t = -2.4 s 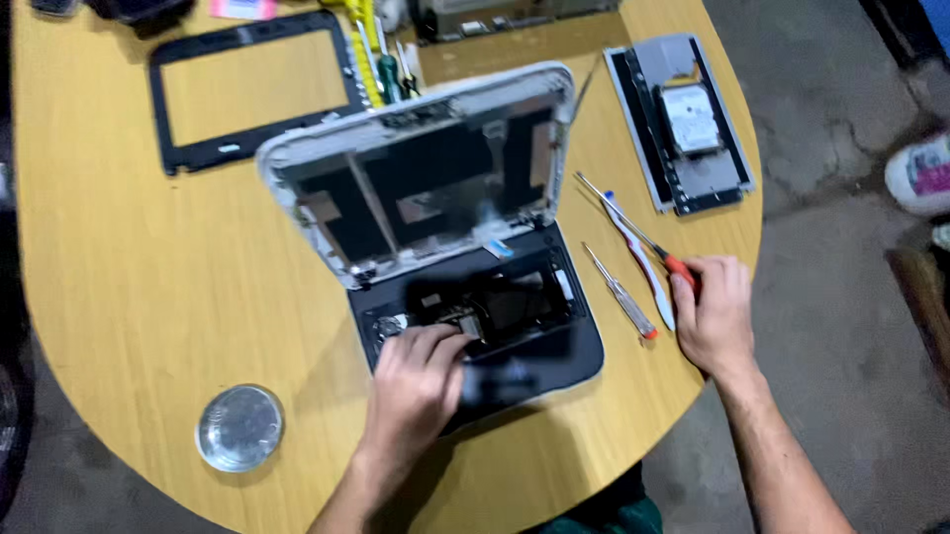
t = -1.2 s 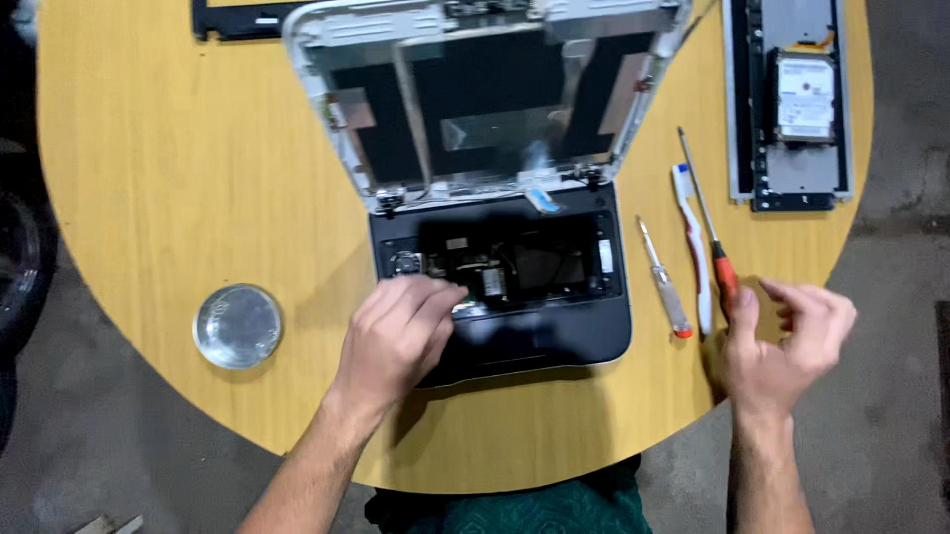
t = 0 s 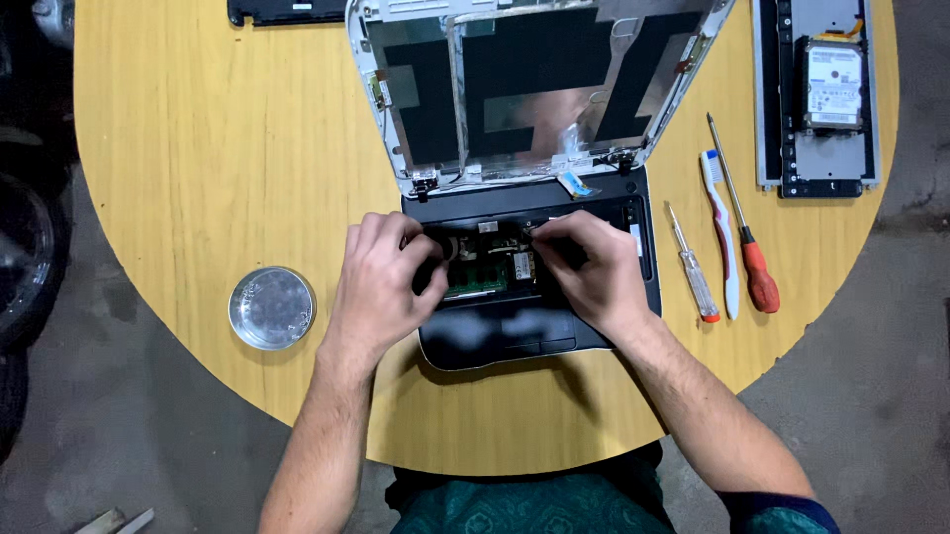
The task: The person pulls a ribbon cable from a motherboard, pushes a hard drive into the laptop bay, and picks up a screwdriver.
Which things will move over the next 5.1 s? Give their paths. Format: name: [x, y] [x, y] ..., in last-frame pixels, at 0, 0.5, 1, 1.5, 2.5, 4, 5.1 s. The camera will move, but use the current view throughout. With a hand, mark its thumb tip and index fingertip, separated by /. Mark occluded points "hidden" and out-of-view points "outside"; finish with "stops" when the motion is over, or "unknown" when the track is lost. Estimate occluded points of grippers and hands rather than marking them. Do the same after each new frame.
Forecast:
ribbon cable with blue tab: [527, 179] [527, 179] [527, 179] [527, 179] [518, 162] [519, 187] [527, 197]
left hand: [438, 265]/[432, 262] [436, 265]/[430, 264] [443, 264]/[435, 263] [452, 247]/[445, 255] [422, 231]/[425, 191] [497, 215]/[523, 178] [480, 231]/[508, 177]
right hand: [544, 244]/[532, 238] [535, 243]/[525, 239] [542, 250]/[532, 240] [634, 239]/[630, 228] [579, 170]/[584, 156] [562, 203]/[549, 191] [735, 287]/[747, 267]

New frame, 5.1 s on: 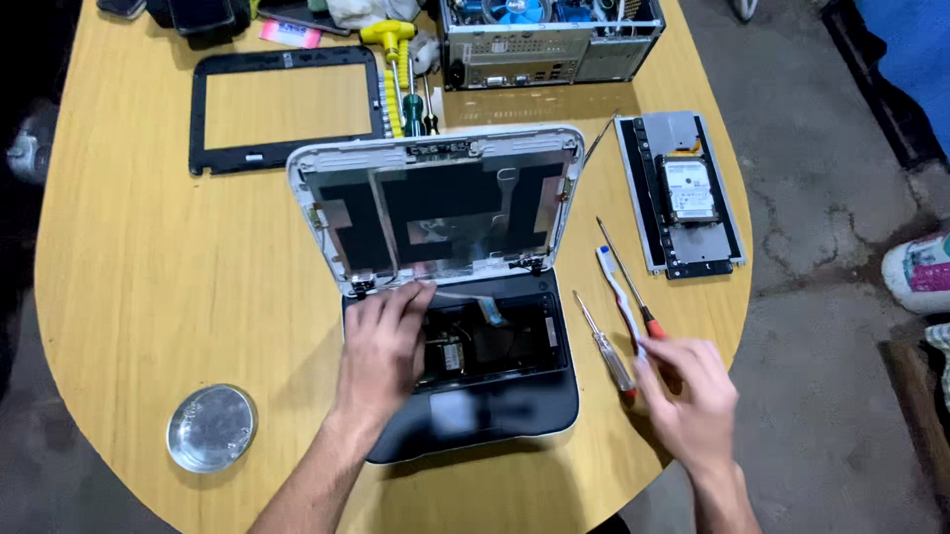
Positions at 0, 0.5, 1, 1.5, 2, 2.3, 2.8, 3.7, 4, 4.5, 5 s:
laptop hard drive in caddy: [689, 190] [689, 190] [689, 190] [689, 190] [689, 190] [689, 190] [689, 190] [704, 178] [744, 178] [566, 328] [545, 343]
left hand: [413, 331]/[430, 283] [402, 327]/[440, 275] [383, 291]/[383, 285] [395, 319]/[404, 276] [401, 309]/[408, 300] [360, 294]/[336, 272] [334, 279]/[339, 281] [330, 282]/[333, 281] [331, 281]/[331, 282] [498, 357]/[495, 318] [480, 355]/[475, 339]
right hand: [637, 362]/[642, 343] [633, 378]/[632, 375] [621, 381]/[623, 380] [617, 376]/[624, 372] [651, 379]/[652, 385] [674, 370]/[680, 410] [684, 390]/[697, 390] [731, 209]/[734, 210] [809, 199]/[817, 210] [637, 324]/[645, 326] [581, 363]/[606, 345]

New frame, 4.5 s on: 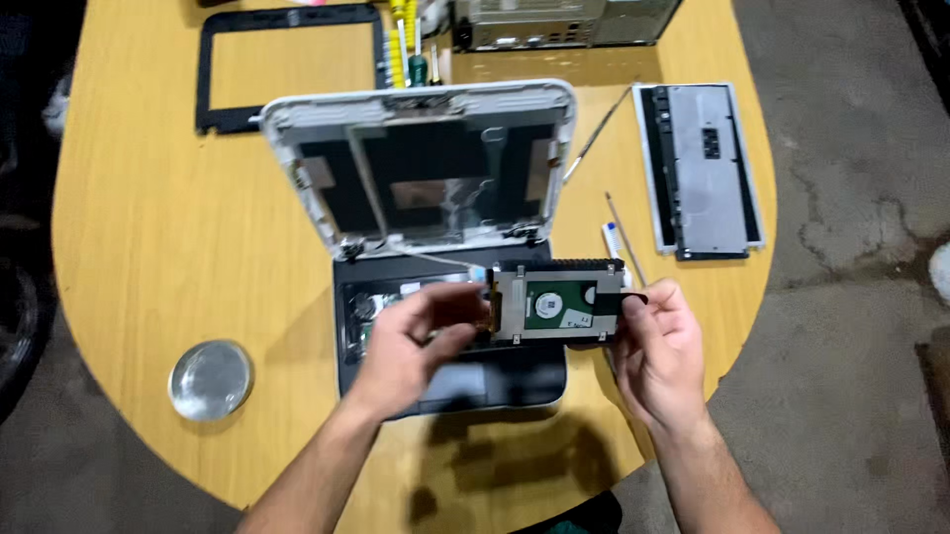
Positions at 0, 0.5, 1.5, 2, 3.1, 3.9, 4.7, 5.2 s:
laptop hard drive in caddy: [557, 304] [533, 318] [520, 322] [520, 322] [514, 340] [583, 349] [530, 336] [504, 315]
left hand: [478, 329]/[481, 289] [461, 325]/[458, 309] [449, 329]/[434, 280] [433, 315]/[424, 271] [429, 323]/[434, 314] [408, 298]/[411, 291] [433, 304]/[433, 301] [416, 309]/[410, 305]
right hand: [629, 303]/[638, 306] [565, 340]/[593, 323] [503, 328]/[548, 309] [513, 323]/[551, 306] [516, 385]/[509, 344] [602, 397]/[566, 332] [529, 375]/[520, 330] [503, 354]/[491, 315]

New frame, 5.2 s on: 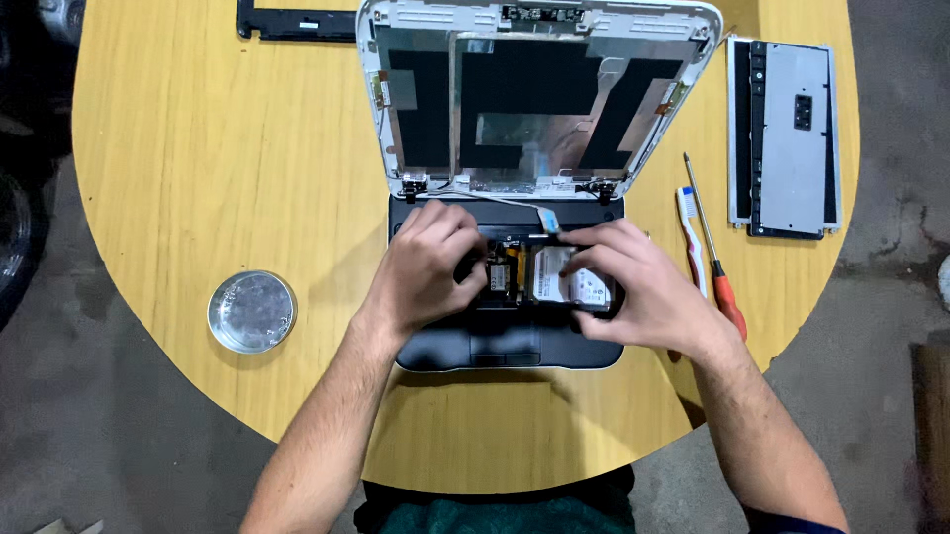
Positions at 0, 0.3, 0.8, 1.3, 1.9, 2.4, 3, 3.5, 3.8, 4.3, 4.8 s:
laptop hard drive in caddy: [573, 276] [574, 271] [585, 269] [593, 287] [591, 308] stops
left hand: [482, 260]/[477, 255] [480, 260]/[481, 257] [482, 257]/[482, 255] [466, 262]/[492, 257] [476, 251]/[473, 247] [467, 250]/[463, 242] [457, 246]/[453, 231] [440, 243]/[441, 224] [440, 243]/[445, 229] [451, 243]/[453, 228] [495, 258]/[499, 244]
right hand: [573, 316]/[568, 275] [574, 309]/[565, 270] [590, 311]/[581, 274] [599, 326]/[589, 293] [539, 276]/[531, 267] [499, 251]/[495, 253] [475, 245]/[474, 257] [483, 247]/[480, 260] [492, 247]/[483, 259] [462, 245]/[467, 256] [528, 269]/[530, 267]

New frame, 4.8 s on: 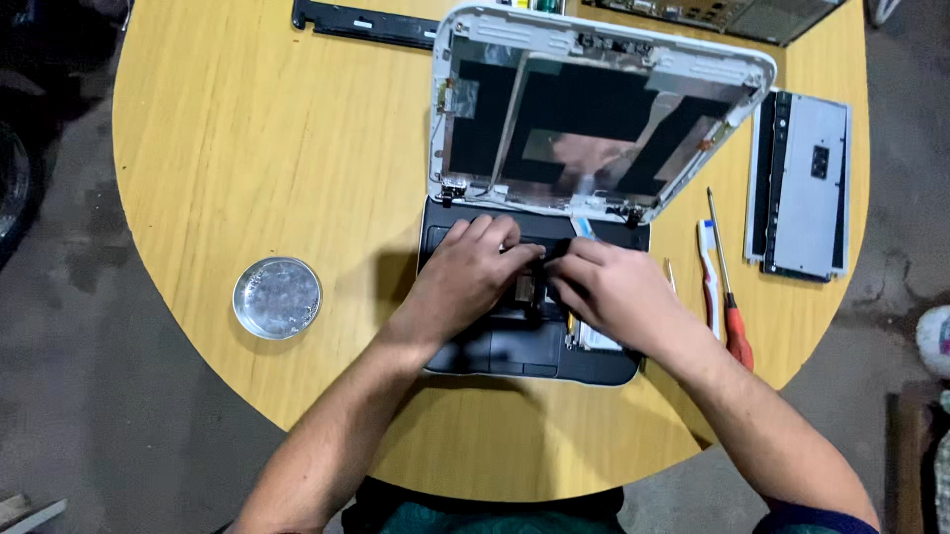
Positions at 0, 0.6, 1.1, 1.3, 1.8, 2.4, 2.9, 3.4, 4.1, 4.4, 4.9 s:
left hand: [524, 267]/[529, 254] [526, 262]/[519, 262] [524, 270]/[556, 254] [536, 268]/[555, 257] [508, 264]/[521, 246] [496, 267]/[510, 248] [493, 271]/[510, 245] [493, 270]/[500, 250] [485, 263]/[494, 216] [489, 265]/[498, 221] [496, 268]/[501, 222]
right hand: [556, 281]/[557, 280] [569, 267]/[567, 257] [577, 260]/[579, 250] [568, 265]/[566, 255] [539, 270]/[534, 258] [524, 268]/[533, 265] [518, 265]/[530, 263] [526, 262]/[524, 265] [515, 252]/[500, 263] [522, 256]/[506, 266] [542, 248]/[534, 244]

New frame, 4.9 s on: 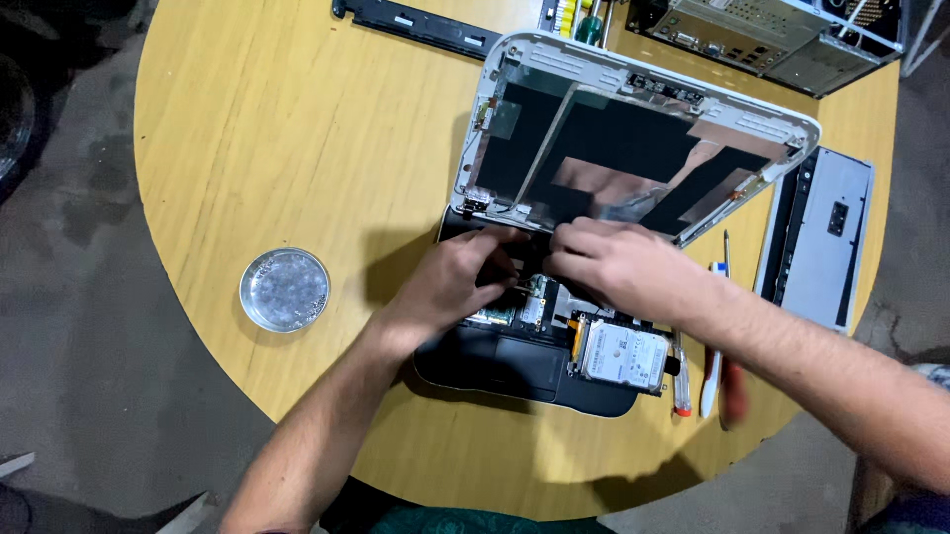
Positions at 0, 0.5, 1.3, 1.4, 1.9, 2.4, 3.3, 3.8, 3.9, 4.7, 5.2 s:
laptop hard drive in caddy: [622, 355] [622, 355] [624, 355] [621, 354] [630, 331] [619, 318] [611, 316] stops
left hand: [510, 286]/[522, 241] [511, 287]/[527, 241] [516, 275]/[516, 285] [514, 272]/[517, 286] [513, 275]/[523, 283] [513, 279]/[525, 282] [510, 274]/[519, 283] [511, 274]/[516, 284] [513, 274]/[516, 285] [514, 280]/[538, 284] [515, 281]/[538, 284]
right hand: [560, 273]/[553, 268] [538, 290]/[543, 281] [625, 395]/[635, 336] [625, 401]/[633, 336] [620, 368]/[626, 314] [613, 350]/[611, 303] [607, 350]/[601, 302] stops

